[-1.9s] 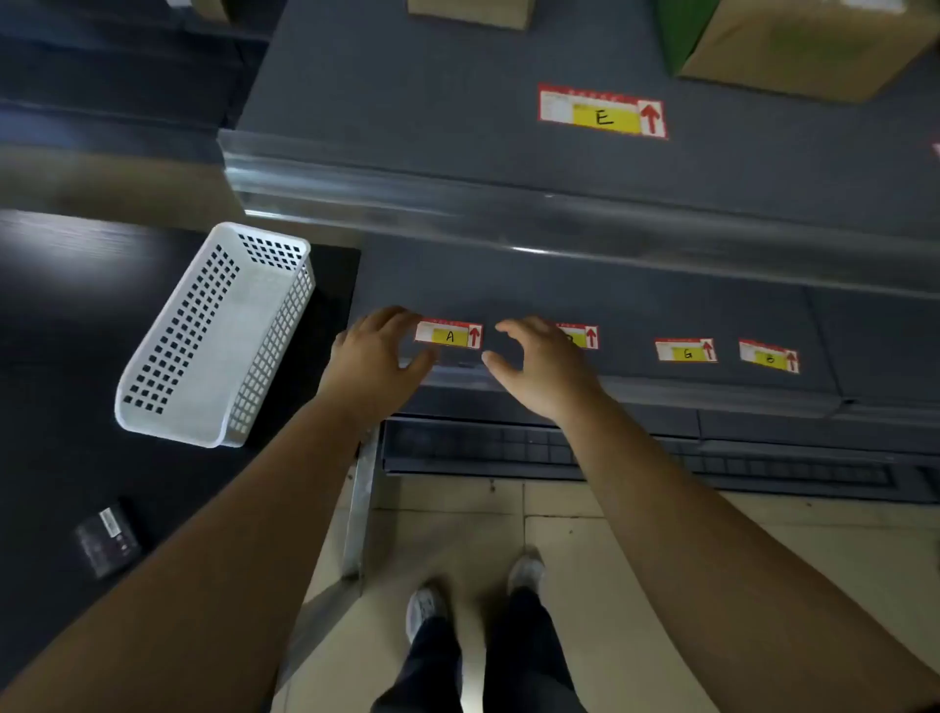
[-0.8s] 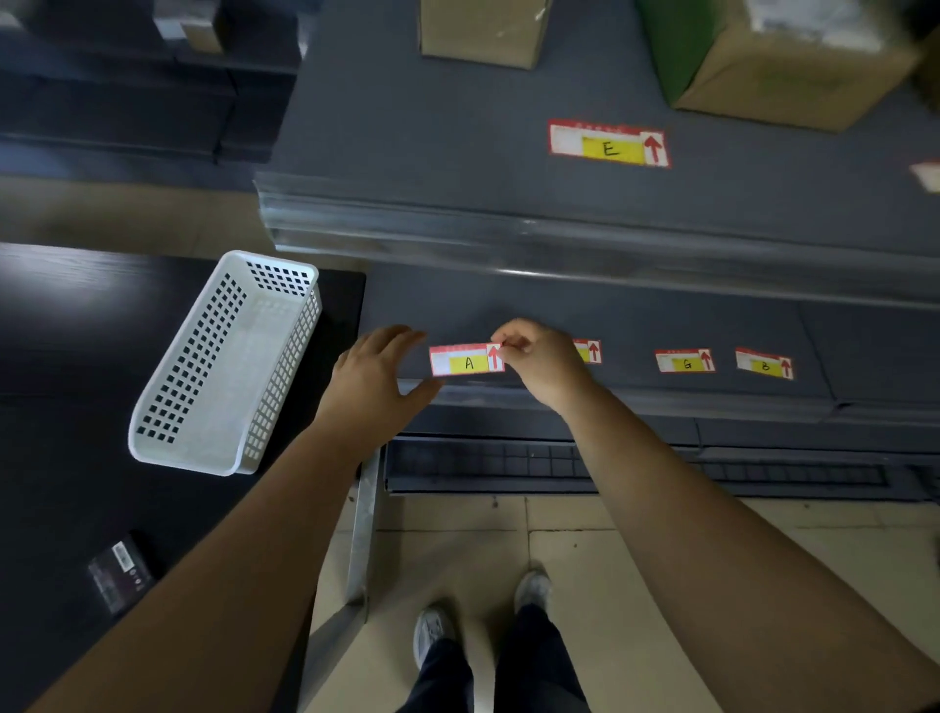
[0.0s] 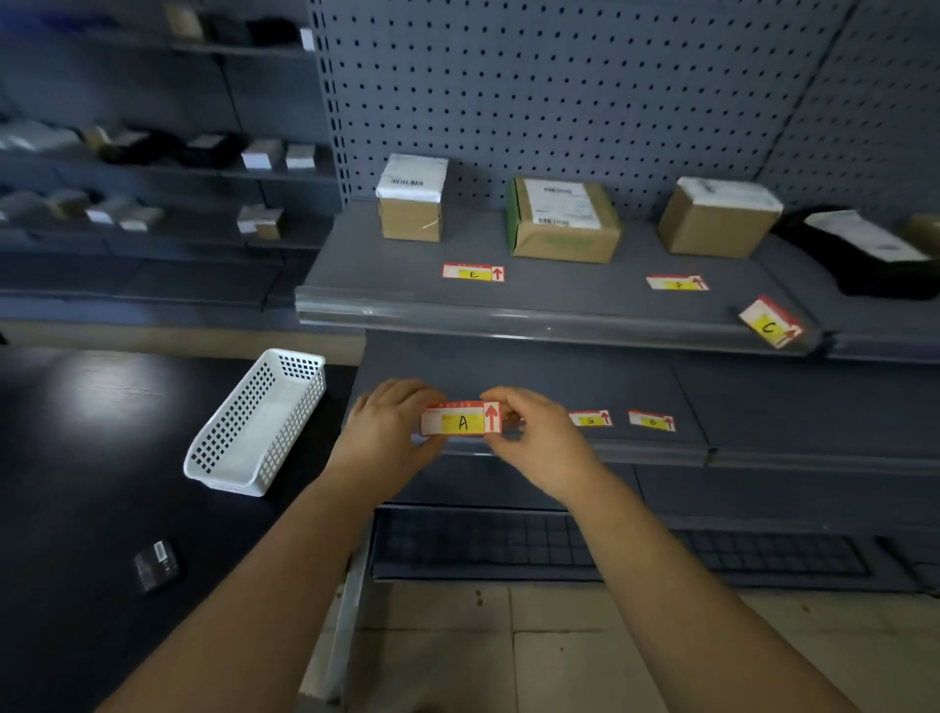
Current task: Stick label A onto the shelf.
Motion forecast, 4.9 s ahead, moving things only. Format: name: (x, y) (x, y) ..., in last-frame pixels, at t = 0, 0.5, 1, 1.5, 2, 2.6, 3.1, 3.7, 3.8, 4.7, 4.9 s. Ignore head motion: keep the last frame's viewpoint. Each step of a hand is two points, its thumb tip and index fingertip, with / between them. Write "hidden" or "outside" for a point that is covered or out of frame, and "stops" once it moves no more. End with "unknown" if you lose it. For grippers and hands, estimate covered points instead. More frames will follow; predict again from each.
red and yellow label A: (461, 419) (459, 393) (425, 300) (433, 289) (434, 278) (432, 280) (413, 283) (405, 301) stops
left hand: (443, 437)/(442, 399) (434, 416)/(427, 371) (387, 331)/(380, 292) (393, 342)/(378, 311) (407, 332)/(383, 307) (403, 329)/(380, 311) (398, 324)/(376, 312) (395, 324)/(379, 310) (394, 325)/(380, 310) (457, 419)/(439, 393) (510, 495)/(490, 456)
right hand: (484, 437)/(479, 396) (488, 414)/(477, 370) (453, 303)/(438, 269) (457, 288)/(446, 259) (460, 281)/(443, 249) (457, 279)/(442, 252) (436, 276)/(420, 250) (427, 288)/(404, 273) (426, 289)/(404, 272) (508, 428)/(514, 391) (561, 507)/(567, 456)

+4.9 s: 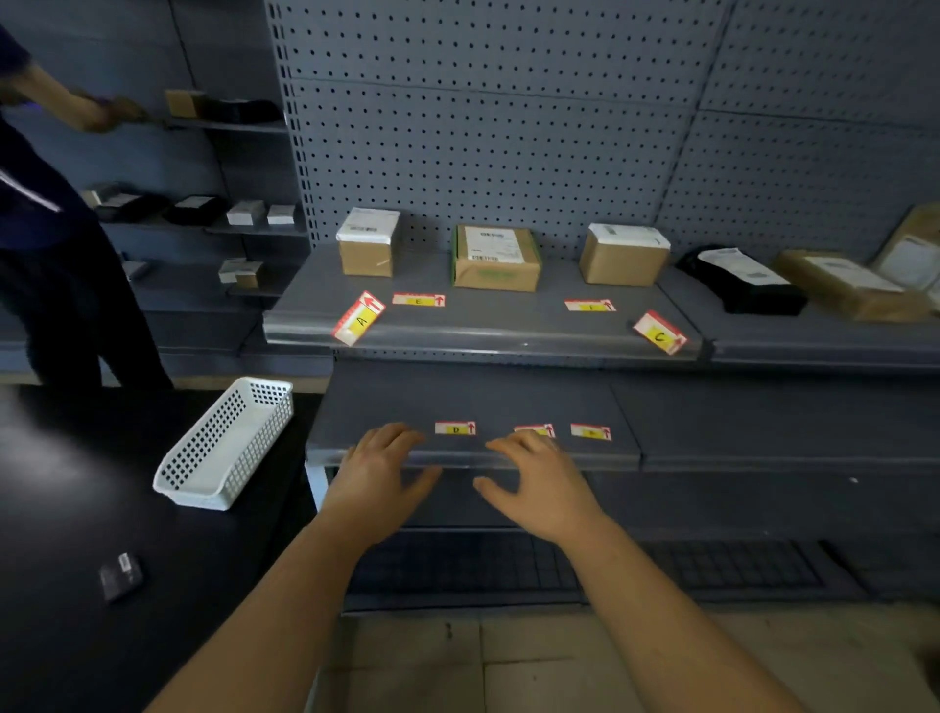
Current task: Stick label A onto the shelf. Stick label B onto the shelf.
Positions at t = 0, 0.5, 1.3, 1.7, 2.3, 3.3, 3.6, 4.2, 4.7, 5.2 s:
red and yellow label B: (590, 432) (590, 432) (590, 432) (590, 432) (590, 432) (613, 426) (625, 424) (659, 457) (568, 409) (509, 341)
left hand: (434, 467)/(421, 441) (546, 506)/(532, 470) (606, 445)/(593, 428) (611, 443)/(594, 430) (596, 434)/(581, 420) (600, 441)/(588, 413) (612, 438)/(604, 412) (648, 478)/(633, 436) (550, 429)/(538, 387) (489, 356)/(485, 323)
right hand: (477, 476)/(488, 439) (592, 513)/(594, 473) (639, 450)/(639, 433) (639, 445)/(635, 432) (610, 436)/(612, 430) (634, 418)/(629, 413) (649, 416)/(645, 409) (697, 468)/(683, 439) (606, 418)/(593, 387) (535, 346)/(531, 315)

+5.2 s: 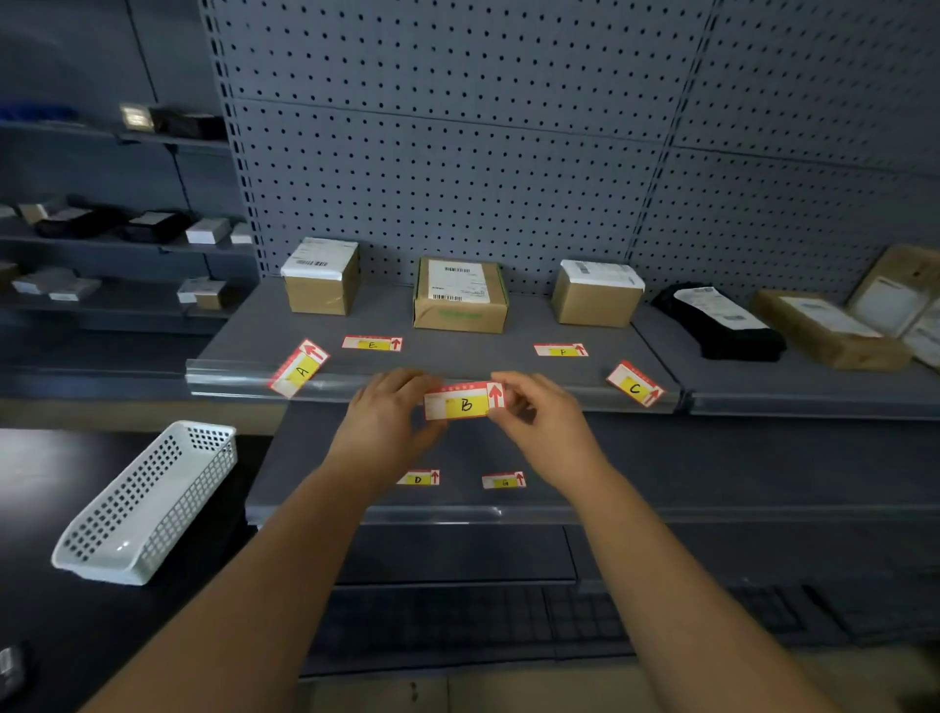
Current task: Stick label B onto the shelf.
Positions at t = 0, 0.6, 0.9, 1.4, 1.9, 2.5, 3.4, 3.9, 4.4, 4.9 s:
red and yellow label B: (464, 401) (502, 362) (500, 354) (503, 358) (511, 364) (503, 358) (480, 374) stops
left hand: (442, 419)/(437, 380) (466, 424)/(454, 390) (467, 416)/(452, 388) (465, 413)/(449, 386) (472, 407)/(449, 384) (476, 402)/(449, 388) (472, 404)/(450, 381) (472, 403)/(453, 379) (468, 407)/(459, 380) (478, 452)/(466, 420)
right hand: (493, 409)/(490, 374) (528, 359)/(520, 334) (525, 349)/(518, 327) (528, 355)/(523, 331) (537, 360)/(532, 336) (526, 352)/(517, 328) (504, 358)/(486, 350) (503, 362)/(484, 357) (516, 377)/(512, 343) (529, 448)/(528, 415)

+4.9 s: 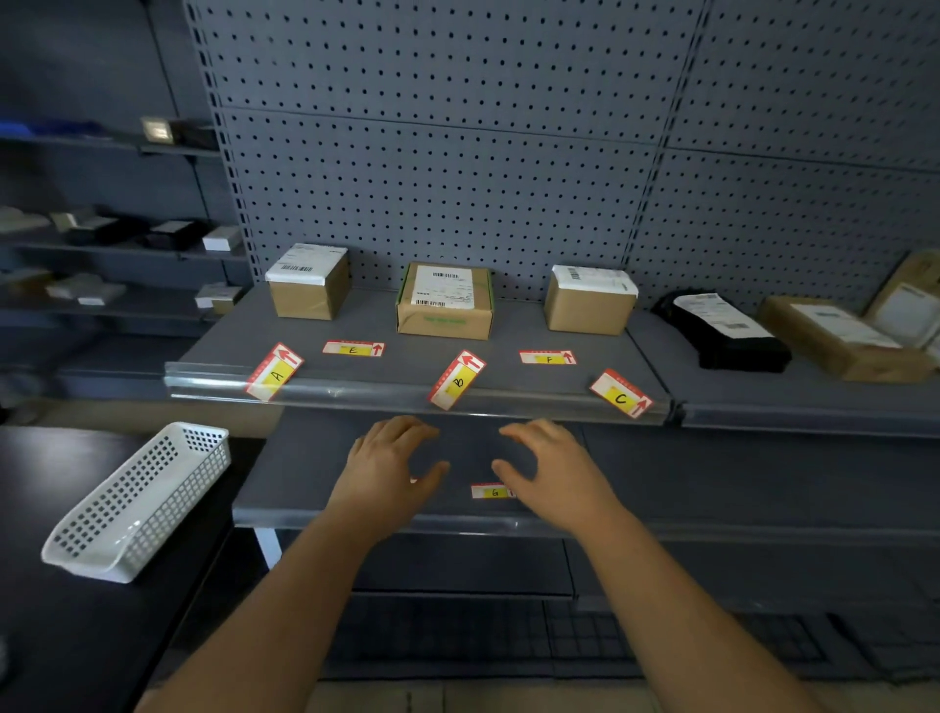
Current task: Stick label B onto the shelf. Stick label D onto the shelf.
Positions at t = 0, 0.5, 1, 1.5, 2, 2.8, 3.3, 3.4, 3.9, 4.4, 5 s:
red and yellow label D: (412, 485) (412, 485) (412, 485) (412, 485) (412, 485) (401, 489) (414, 481) (420, 482) (511, 532) (808, 604) (901, 468)
left hand: (443, 463)/(434, 429) (440, 580)/(423, 544) (416, 531)/(409, 503) (387, 499)/(383, 483) (380, 488)/(378, 475) (377, 492)/(376, 477) (396, 496)/(395, 466) (401, 496)/(402, 469) (485, 548)/(480, 502) (763, 620)/(750, 548) (862, 484)/(853, 439)
right hand: (497, 460)/(501, 425) (517, 568)/(517, 525) (475, 535)/(478, 503) (421, 506)/(429, 484) (418, 490)/(425, 477) (417, 496)/(422, 483) (443, 482)/(439, 473) (450, 482)/(446, 472) (545, 558)/(535, 511) (854, 638)/(843, 580) (939, 494)/(925, 451)

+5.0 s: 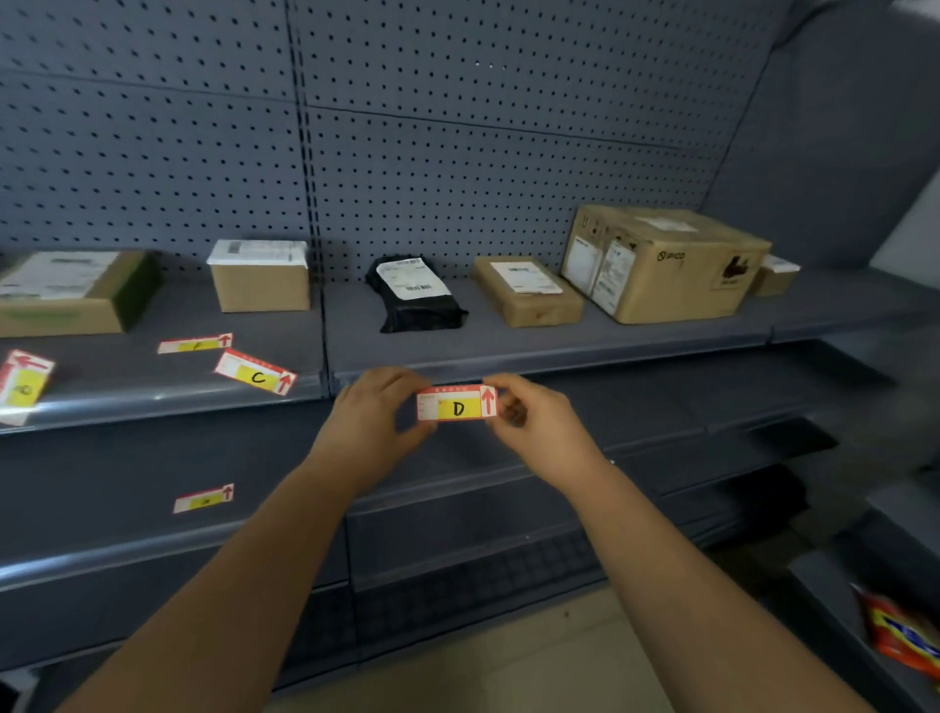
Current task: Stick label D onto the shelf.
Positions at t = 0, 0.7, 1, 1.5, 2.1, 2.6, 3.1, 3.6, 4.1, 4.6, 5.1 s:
red and yellow label D: (457, 403) (467, 354) (472, 342) (473, 337) (476, 342) (472, 339) (470, 339) (474, 339) (477, 337) (466, 343) (448, 356)
left hand: (430, 424)/(427, 382) (452, 374)/(444, 347) (460, 362)/(446, 334) (446, 398)/(431, 379) (453, 380)/(425, 363) (451, 378)/(425, 363) (453, 376)/(428, 363) (453, 373)/(429, 366) (448, 385)/(430, 368) (455, 381)/(433, 374) (445, 385)/(430, 370)
right hand: (489, 420)/(481, 383) (494, 355)/(483, 331) (499, 343)/(487, 319) (495, 338)/(486, 316) (499, 346)/(491, 322) (497, 340)/(488, 318) (495, 340)/(486, 318) (499, 340)/(491, 317) (502, 338)/(494, 315) (492, 338)/(478, 317) (476, 348)/(454, 324)

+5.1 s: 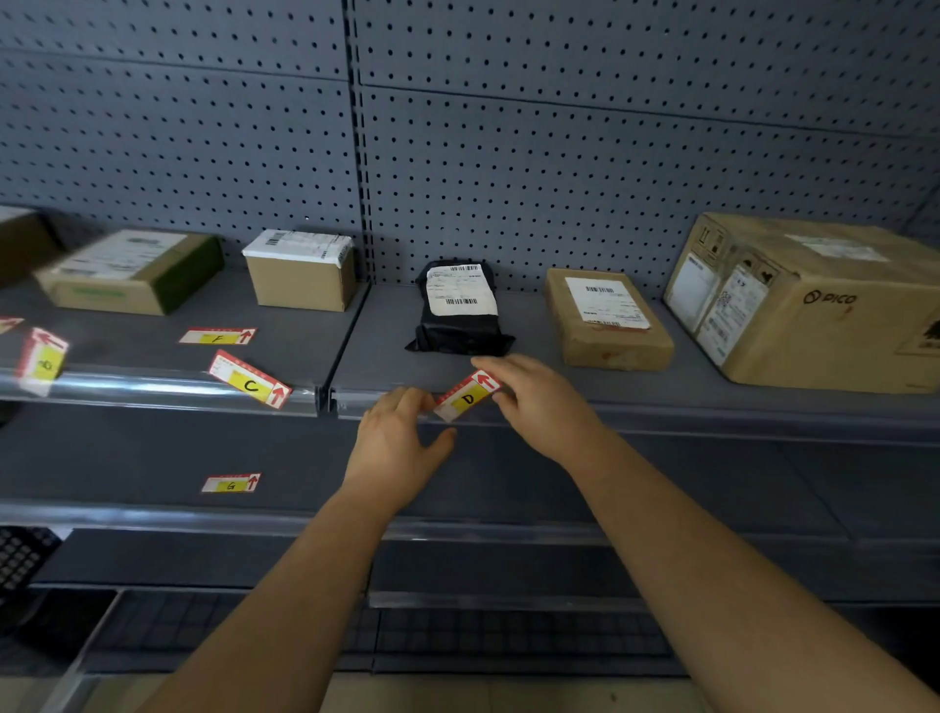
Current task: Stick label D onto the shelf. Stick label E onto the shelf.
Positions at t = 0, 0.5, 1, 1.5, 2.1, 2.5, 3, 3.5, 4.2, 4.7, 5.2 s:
red and yellow label E: (7, 325) (7, 325) (7, 325) (7, 325) (7, 325) (7, 325) (7, 325) (7, 325) outside outside outside
left hand: (447, 433)/(432, 410) (428, 485)/(419, 445) (288, 702)/(281, 635) outside outside outside outside outside outside outside outside
right hand: (499, 391)/(476, 357) (487, 479)/(490, 443) (363, 679)/(380, 604) (52, 645)/(110, 564) outside outside outside outside outside outside outside

